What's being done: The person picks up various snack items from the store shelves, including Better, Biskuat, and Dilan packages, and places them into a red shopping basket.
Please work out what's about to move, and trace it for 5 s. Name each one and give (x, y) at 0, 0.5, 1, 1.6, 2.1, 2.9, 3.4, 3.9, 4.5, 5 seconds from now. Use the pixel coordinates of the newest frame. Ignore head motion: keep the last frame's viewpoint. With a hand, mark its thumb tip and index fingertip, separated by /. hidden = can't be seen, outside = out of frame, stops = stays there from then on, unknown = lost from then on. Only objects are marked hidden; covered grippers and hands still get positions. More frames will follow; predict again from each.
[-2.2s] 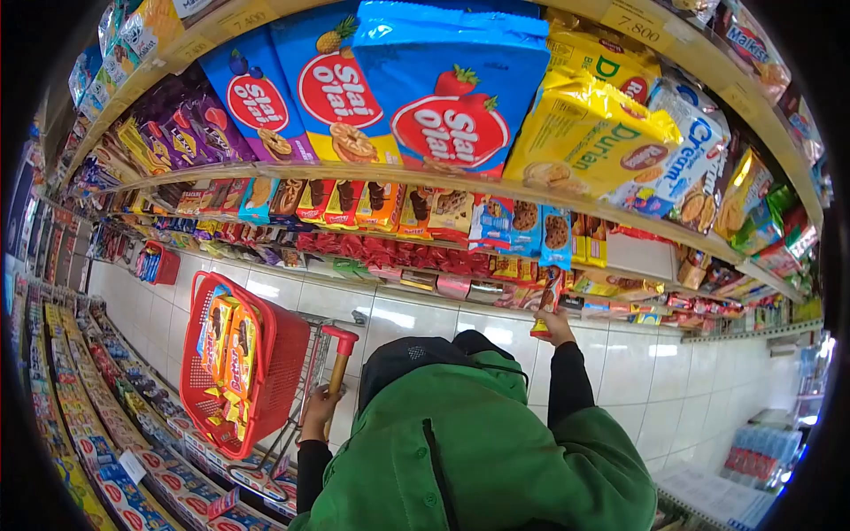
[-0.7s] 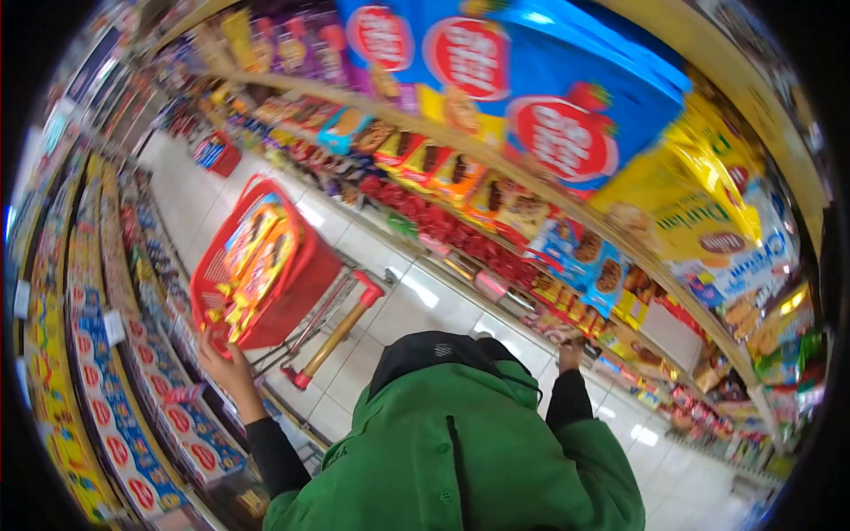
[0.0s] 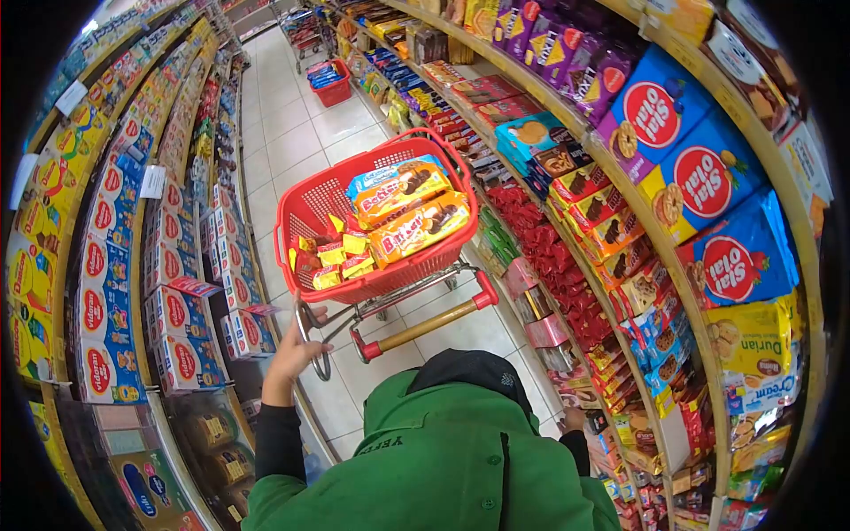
long Ovaltine biscuit pack: hidden (308, 268) (308, 276) (254, 278) (545, 378) (607, 418) (595, 439) (594, 443) (604, 435) (620, 415)
left hand: (321, 348)/(299, 292) (327, 397)/(298, 337) (305, 296)/(286, 294) (226, 292)/(216, 272) (449, 427)/(450, 431) (549, 437)/(569, 440) (456, 375)/(460, 338) (436, 389)/(429, 343) stops
right hand: (565, 410)/(567, 407) (571, 386)/(572, 384) (572, 393)/(576, 389) (574, 416)/(576, 410) (614, 375)/(595, 345) (617, 409)/(598, 402) (605, 438)/(596, 430) (590, 447)/(586, 441) (592, 449)/(589, 441) (622, 413)/(623, 412)

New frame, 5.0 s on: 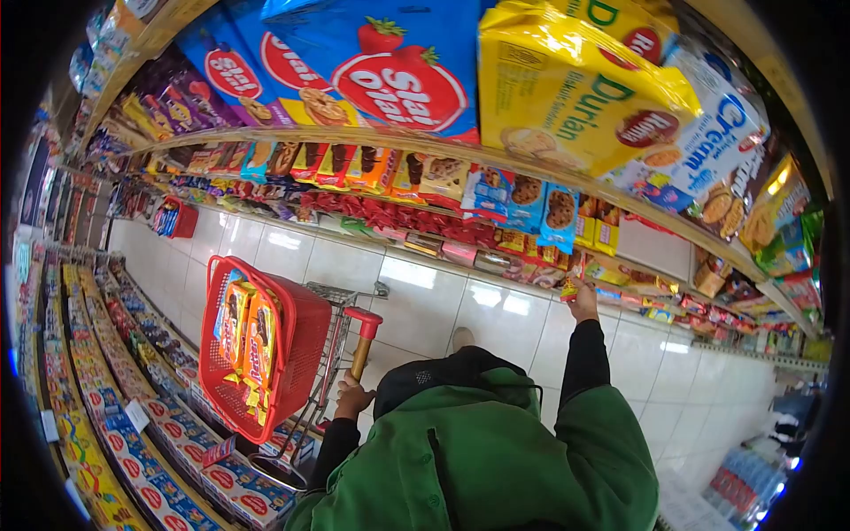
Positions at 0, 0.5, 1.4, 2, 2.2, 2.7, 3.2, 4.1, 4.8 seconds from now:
long Ovaltine biscuit pack: hidden hidden hidden hidden hidden hidden hidden (251, 413) (224, 385)
left hand: (375, 393)/(344, 369) (359, 385)/(345, 370) (373, 393)/(345, 372) (369, 393)/(349, 369) (373, 370)/(354, 340) (396, 354)/(383, 321) (258, 398)/(277, 388) (246, 426)/(243, 428) (179, 419)/(187, 418)
right hand: (573, 275)/(576, 272) (562, 269)/(571, 261) (557, 258)/(559, 258) (555, 287)/(556, 282) (558, 335)/(560, 332) (584, 362)/(584, 357) (587, 363)/(591, 353) (557, 323)/(556, 319) (418, 356)/(410, 318)

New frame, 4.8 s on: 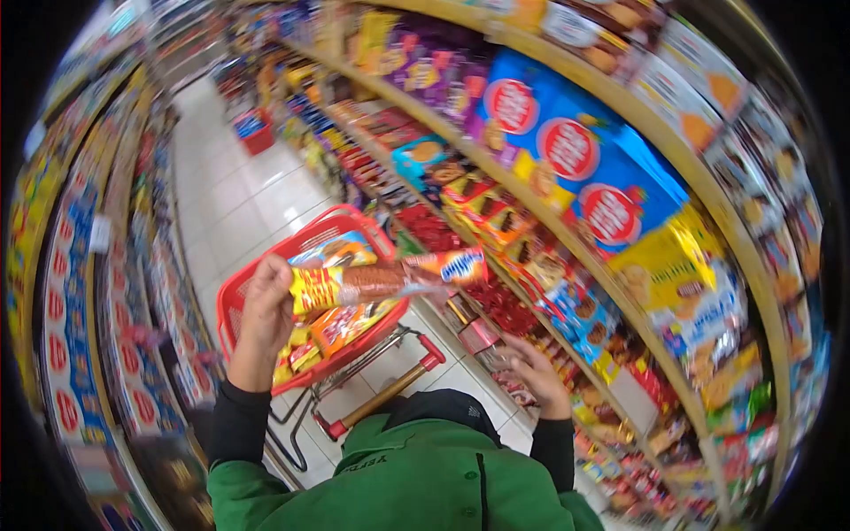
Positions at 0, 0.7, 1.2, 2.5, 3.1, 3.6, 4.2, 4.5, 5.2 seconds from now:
long Ovaltine biscuit pack: (385, 280) (532, 361) (541, 394) (558, 425) (579, 395) (568, 393) hidden hidden hidden
left hand: (283, 269)/(286, 276) (489, 303)/(487, 310) (507, 372)/(509, 354) (420, 370)/(415, 352) (409, 387)/(412, 367) (407, 388)/(409, 365) (431, 377)/(428, 360) (436, 387)/(425, 361) (447, 355)/(449, 342)
right hand: (515, 359)/(509, 336) (581, 385)/(573, 375) (581, 410)/(580, 404) (552, 429)/(551, 431) (573, 386)/(580, 387) (568, 388)/(570, 390) (546, 396)/(556, 389) (520, 433)/(526, 431) (540, 427)/(539, 424)

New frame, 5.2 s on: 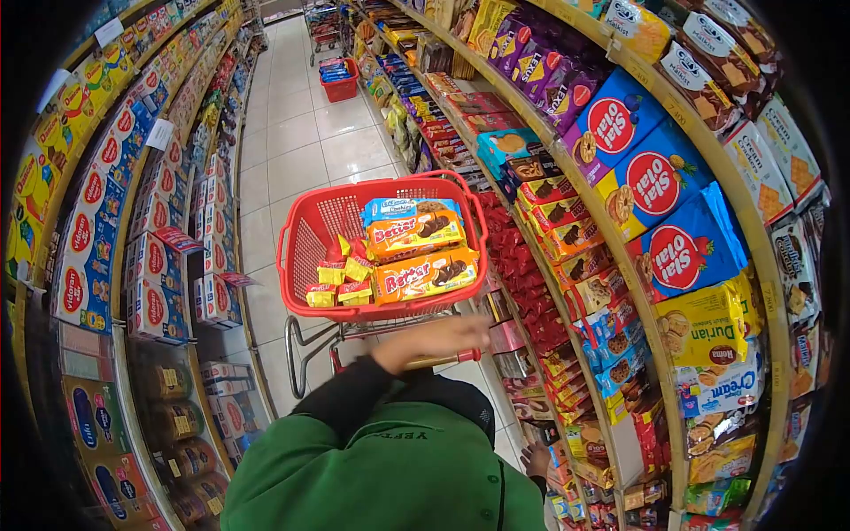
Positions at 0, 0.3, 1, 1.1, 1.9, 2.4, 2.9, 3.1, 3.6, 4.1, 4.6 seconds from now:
long Ovaltine biscuit pack: hidden hidden (334, 233) (327, 228) (472, 219) (509, 310) (516, 331) (521, 338) (532, 373) (544, 419) (571, 395)
left hand: (489, 342)/(492, 331) (307, 235)/(297, 213) (340, 243)/(328, 230) (330, 236)/(316, 225) (402, 204)/(412, 182) (459, 289)/(464, 270) (471, 313)/(479, 304) (478, 316)/(481, 311) (514, 364)/(510, 348) (441, 340)/(442, 328) (387, 350)/(385, 341)
right hand: (534, 445)/(534, 442) (512, 449)/(514, 445) (516, 423)/(520, 420) (515, 421)/(519, 418) (564, 309)/(552, 289) (566, 345)/(566, 332) (580, 356)/(566, 350) (582, 361)/(568, 354) (547, 373)/(532, 369) (541, 420)/(535, 418) (573, 391)/(573, 391)

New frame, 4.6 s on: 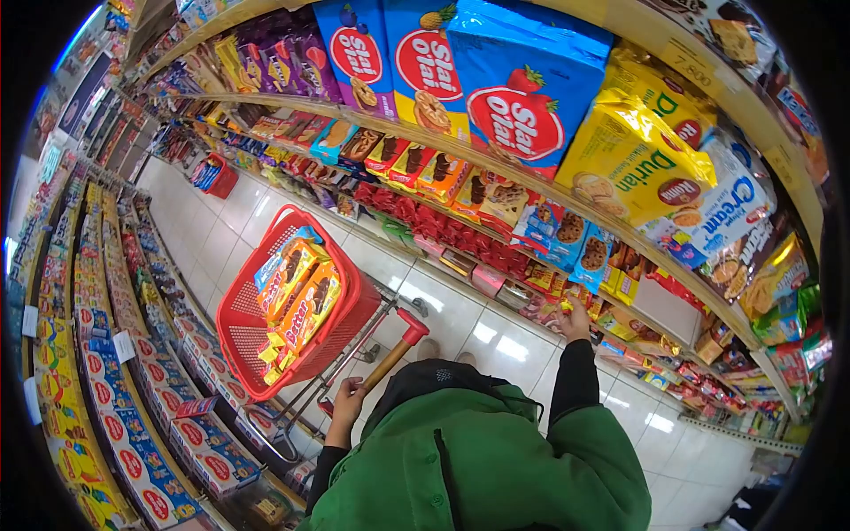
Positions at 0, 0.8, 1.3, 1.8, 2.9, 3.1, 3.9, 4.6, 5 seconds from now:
orange Better caramel biscuit pack: (292, 279) (292, 279) (292, 279) (292, 279) (264, 245) (242, 243) (331, 303) (327, 317) (324, 316)
left hand: (364, 388)/(360, 381) (331, 406)/(330, 400) (303, 369)/(302, 359) (245, 333)/(240, 323) (260, 279)/(243, 263) (232, 270)/(216, 252) (284, 325)/(284, 280) (269, 315)/(272, 279) (270, 297)/(270, 265)
right hand: (569, 296)/(571, 295) (578, 301)/(581, 299) (540, 407)/(550, 399) (552, 384)/(551, 384) (530, 396)/(531, 394) (539, 394)/(538, 391) (359, 297)/(365, 268) (358, 336)/(362, 303) (342, 328)/(347, 303)

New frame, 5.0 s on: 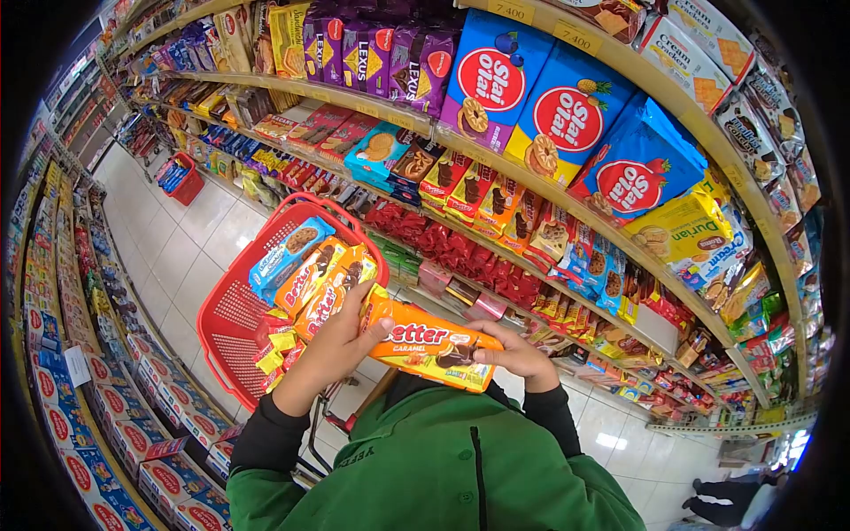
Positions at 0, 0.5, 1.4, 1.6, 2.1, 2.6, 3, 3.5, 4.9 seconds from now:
orange Better caramel biscuit pack: (432, 345) (517, 266) (522, 229) (522, 228) (523, 221) (524, 221) (526, 219) (524, 220) (519, 229)
left hand: (389, 325)/(370, 286) (351, 304)/(322, 256) (354, 307)/(336, 264) (355, 309)/(339, 264) (353, 308)/(336, 265) (355, 309)/(340, 266) (358, 310)/(344, 267) (362, 312)/(350, 270) (336, 295)/(326, 268)
right hand: (474, 356)/(461, 329) (522, 298)/(522, 289) (520, 244)/(518, 241) (522, 242)/(520, 245) (527, 232)/(525, 238) (529, 230)/(522, 242) (528, 230)/(527, 232) (532, 237)/(525, 241) (546, 191)/(547, 195)

